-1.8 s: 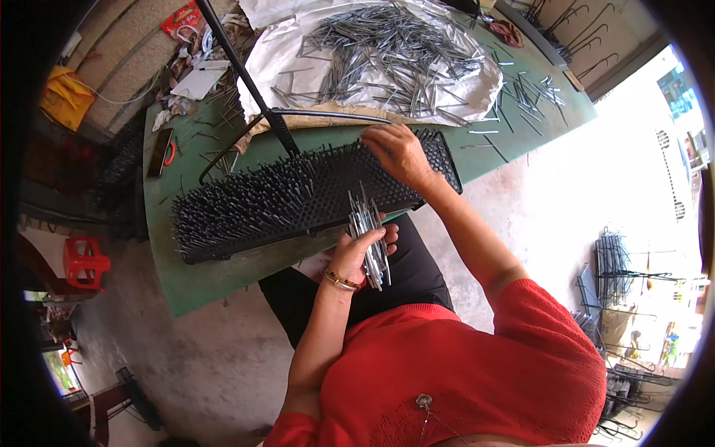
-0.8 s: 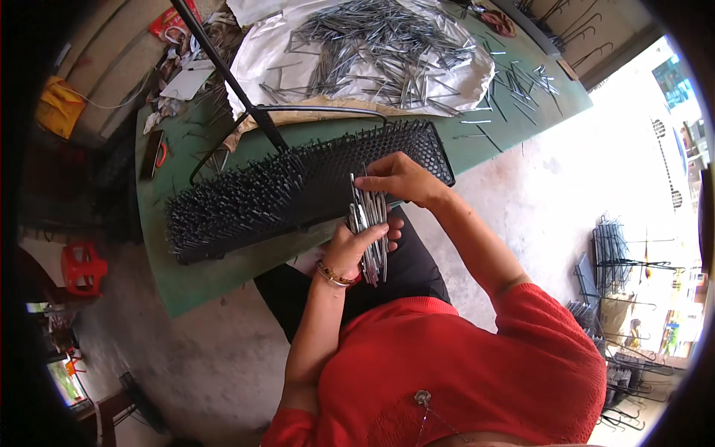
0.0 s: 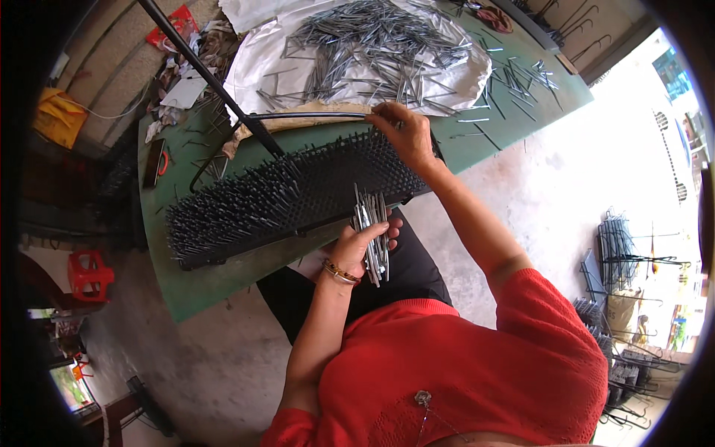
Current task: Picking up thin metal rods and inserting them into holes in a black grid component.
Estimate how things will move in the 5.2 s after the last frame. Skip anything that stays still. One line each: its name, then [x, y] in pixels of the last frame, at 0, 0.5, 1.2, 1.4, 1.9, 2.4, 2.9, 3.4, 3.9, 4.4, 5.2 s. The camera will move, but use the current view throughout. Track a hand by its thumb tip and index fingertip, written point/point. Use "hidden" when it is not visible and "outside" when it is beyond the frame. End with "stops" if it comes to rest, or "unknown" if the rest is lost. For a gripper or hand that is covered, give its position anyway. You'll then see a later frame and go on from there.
thin metal rod: hidden hidden hidden hidden hidden [364, 197] [371, 133] hidden hidden hidden hidden
thin metal rod: hidden hidden hidden hidden hidden hidden hidden hidden [388, 165] [378, 129] hidden
right hand: [372, 120]/[376, 113] [363, 134]/[368, 126] [361, 139]/[364, 127] [360, 141]/[362, 130] [366, 131]/[369, 121] [360, 176]/[361, 180] [371, 126]/[372, 116] [368, 162]/[373, 156] [394, 135]/[391, 139] [384, 125]/[384, 118] [381, 136]/[371, 120]

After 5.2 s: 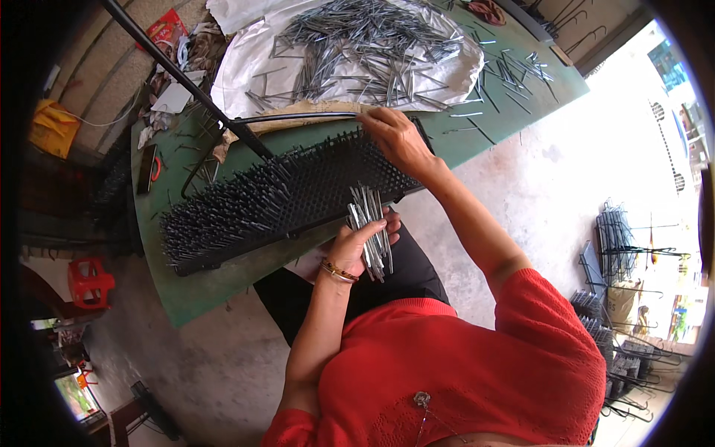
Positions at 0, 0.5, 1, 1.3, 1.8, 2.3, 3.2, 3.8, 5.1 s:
thin metal rod: hidden hidden [388, 162] [382, 125] [375, 132] hidden hidden hidden hidden
left hand: [381, 223]/[386, 210] [379, 216]/[379, 201] [381, 213]/[384, 203] [387, 218]/[389, 207] [386, 219]/[388, 208] [386, 218]/[388, 208] [375, 204]/[381, 197] [387, 214]/[391, 210] [390, 214]/[393, 207]
right hand: [371, 134]/[361, 119] [370, 184]/[379, 183] [395, 132]/[394, 141] [389, 113]/[390, 107] [382, 131]/[381, 122] [379, 125]/[379, 114] [414, 236]/[398, 228] [402, 118]/[400, 103] [408, 107]/[411, 99]

